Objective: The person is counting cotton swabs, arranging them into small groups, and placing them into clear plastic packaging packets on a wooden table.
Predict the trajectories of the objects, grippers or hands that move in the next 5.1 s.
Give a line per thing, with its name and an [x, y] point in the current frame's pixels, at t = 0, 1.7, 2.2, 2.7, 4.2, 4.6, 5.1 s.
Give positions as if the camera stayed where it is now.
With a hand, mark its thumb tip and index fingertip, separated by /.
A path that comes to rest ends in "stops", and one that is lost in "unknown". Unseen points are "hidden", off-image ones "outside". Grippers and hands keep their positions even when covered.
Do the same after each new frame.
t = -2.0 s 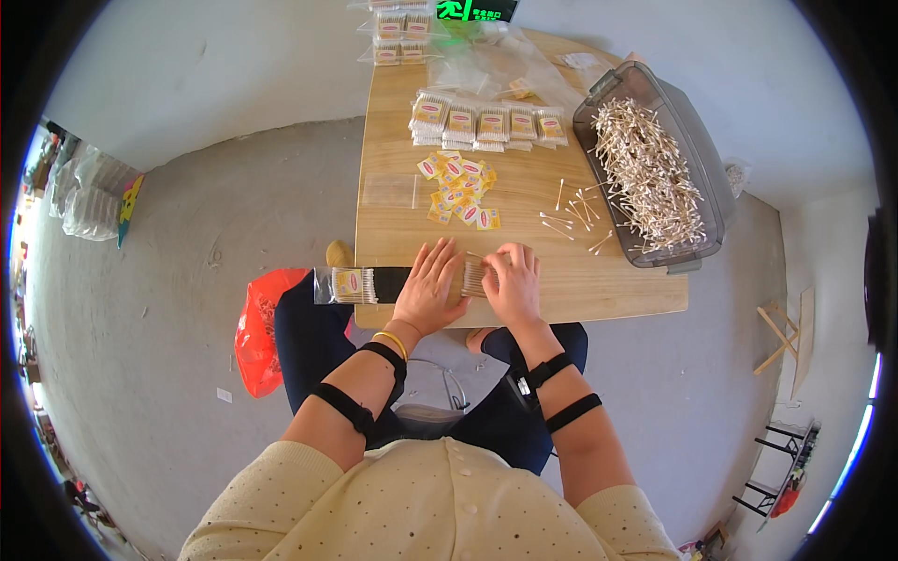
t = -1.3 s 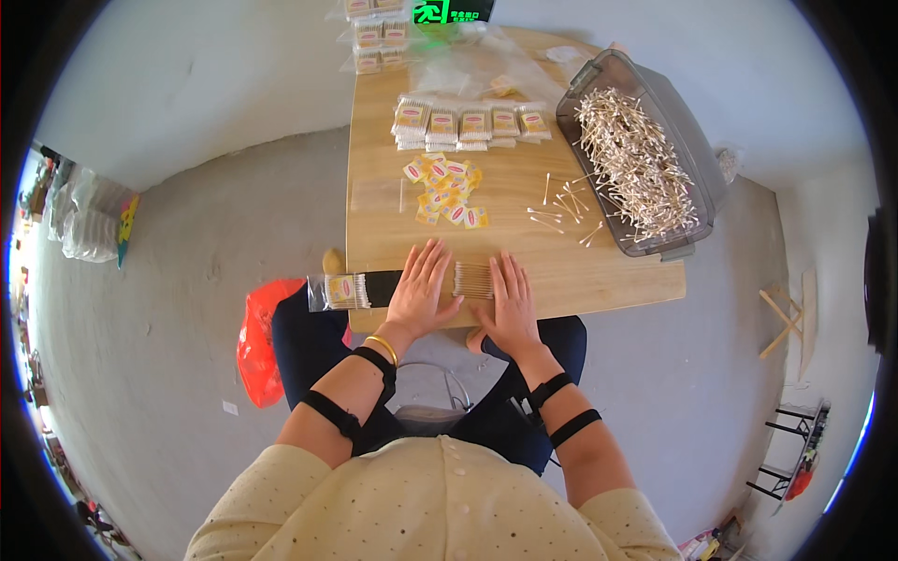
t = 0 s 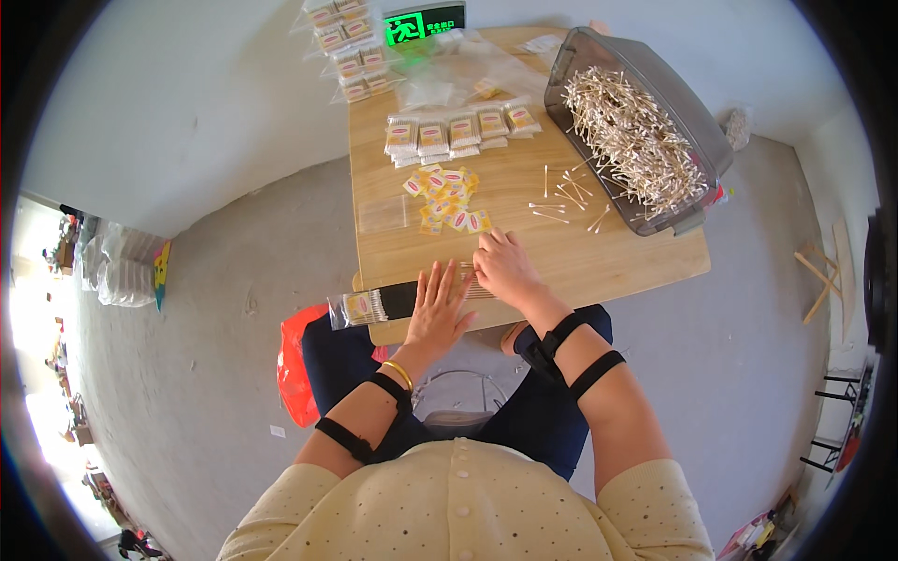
left hand: [475, 313]/[469, 272] [288, 379]/[276, 369] [380, 351]/[377, 334] [433, 333]/[430, 311] [488, 307]/[457, 259] [459, 332]/[454, 294] [465, 333]/[461, 295]
right hand: [480, 271]/[483, 269] [466, 327]/[467, 320] [562, 221]/[563, 215] [491, 264]/[490, 257] [476, 309]/[492, 260] unknown

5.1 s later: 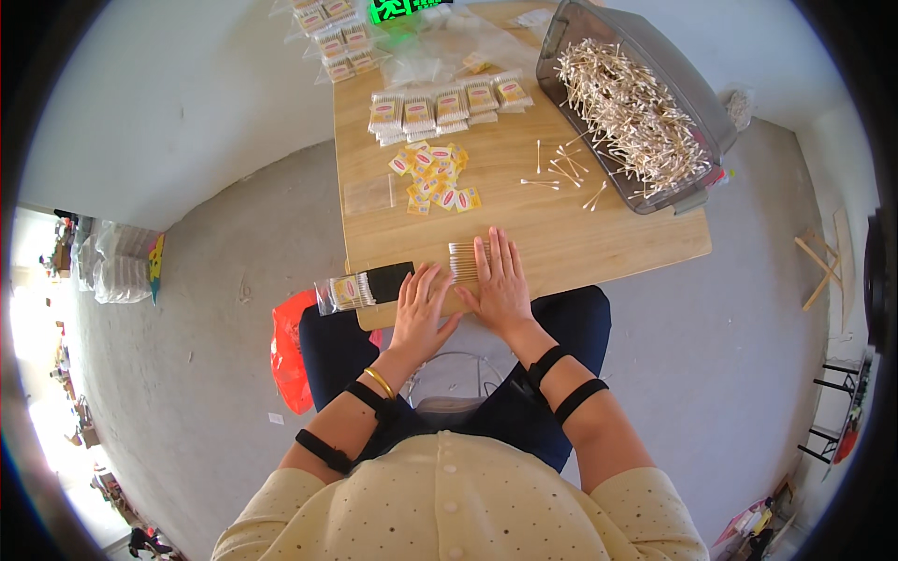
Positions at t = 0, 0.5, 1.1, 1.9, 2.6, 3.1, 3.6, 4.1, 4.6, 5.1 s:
bunch of cotton swabs: [465, 262] [466, 262] [467, 262] [468, 262] [467, 264] [462, 263] [460, 268] [440, 270] [372, 285] [366, 287]
clear plastic swab packet: [345, 292] [345, 292] [345, 292] [345, 292] [345, 292] [345, 292] [345, 292] [357, 291] stops

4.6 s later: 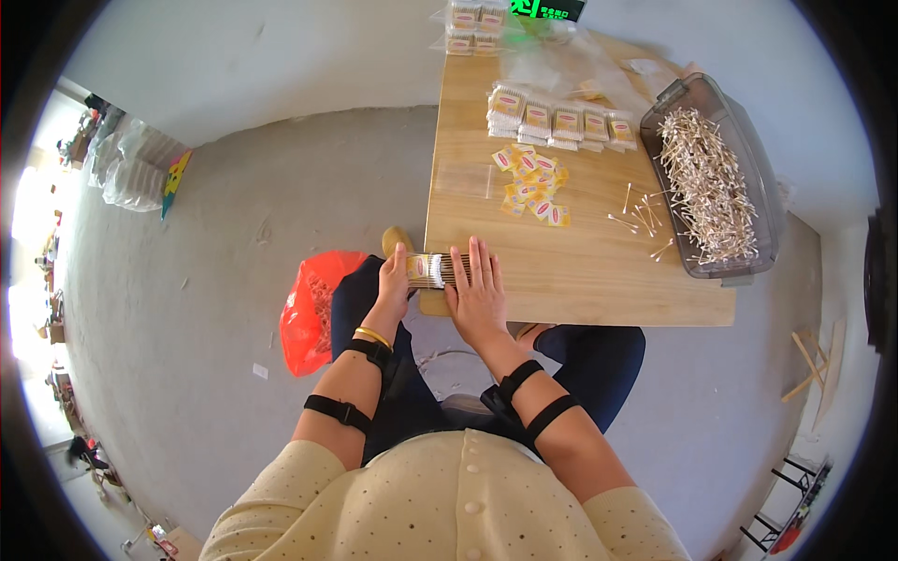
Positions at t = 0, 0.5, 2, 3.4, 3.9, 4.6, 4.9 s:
left hand: [398, 242]/[416, 253] [397, 240]/[410, 259] [397, 246]/[401, 268] [393, 262]/[367, 241] [561, 309]/[566, 265] stops
right hand: [448, 287]/[457, 246] [445, 288]/[455, 246] [451, 297]/[478, 244] [623, 238]/[629, 222] [610, 242]/[617, 233] [629, 223]/[639, 208] [632, 223]/[639, 221]

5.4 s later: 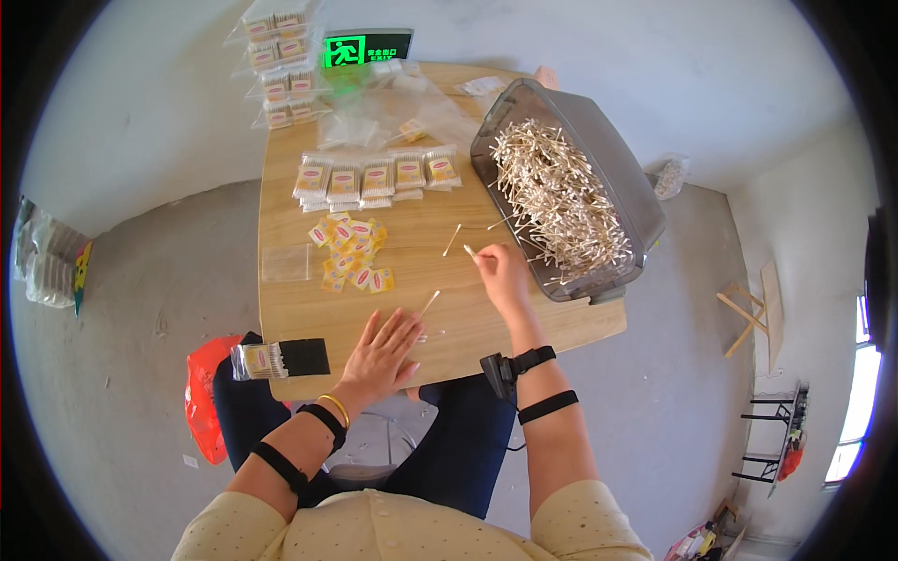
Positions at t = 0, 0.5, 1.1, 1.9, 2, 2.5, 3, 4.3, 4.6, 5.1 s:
bunch of cotton swabs: [424, 331] [425, 327] [426, 329] [425, 322] [429, 323] [430, 323] [430, 323] [423, 314] [431, 312] [432, 310]
single cotton swab: [452, 240] [452, 240] [419, 291] hidden hidden hidden hidden hidden hidden hidden
right hand: [478, 258]/[483, 258] [457, 273]/[465, 268] [431, 285]/[434, 282] [509, 261]/[512, 250] [536, 253]/[538, 244] [527, 243]/[524, 237] [466, 272]/[469, 267] [451, 306]/[441, 290] [458, 306]/[445, 289] [470, 300]/[462, 284]

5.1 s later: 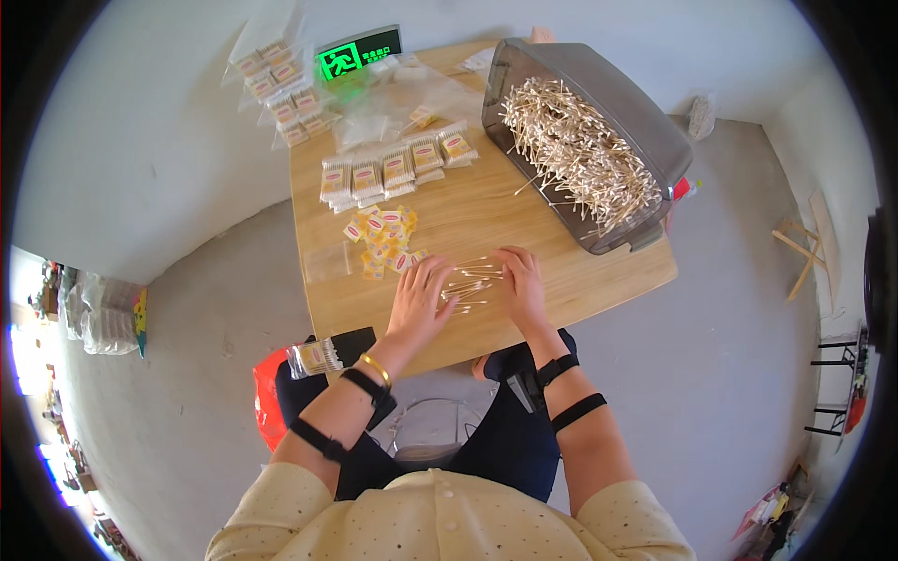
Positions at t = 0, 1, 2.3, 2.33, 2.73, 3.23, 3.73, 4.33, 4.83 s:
bunch of cotton swabs: [473, 283] [472, 286] [468, 290] [465, 289] [460, 292] [445, 296] [447, 297] hidden hidden
left hand: [450, 296]/[449, 271] [478, 313]/[463, 263] [467, 318]/[446, 269] [462, 318]/[439, 269] [454, 323]/[422, 277] unknown
right hand: [509, 267]/[499, 253] [504, 259]/[495, 243] [502, 279]/[498, 259] [499, 284]/[498, 261] [466, 312]/[488, 263] [442, 316]/[459, 271] [442, 316]/[457, 270] unknown

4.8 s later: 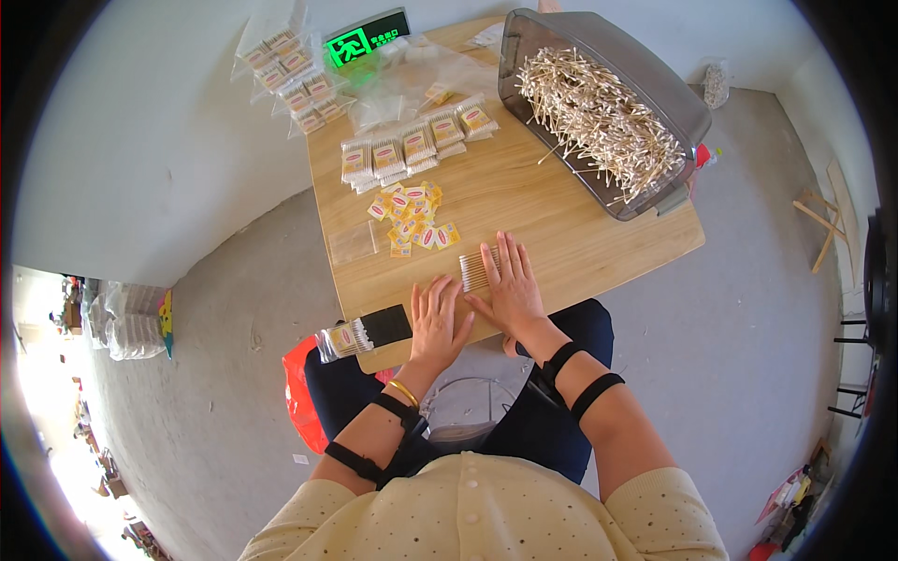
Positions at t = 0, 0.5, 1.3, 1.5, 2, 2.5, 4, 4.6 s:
bunch of cotton swabs: hidden [476, 271] [475, 271] [478, 269] [482, 270] [393, 320] hidden hidden
left hand: [471, 316]/[460, 281] [473, 308]/[459, 273] [473, 298]/[459, 264] [474, 291]/[458, 256] [368, 296]/[352, 276] [330, 315]/[347, 328] [335, 318]/[342, 328] [347, 317]/[355, 333]

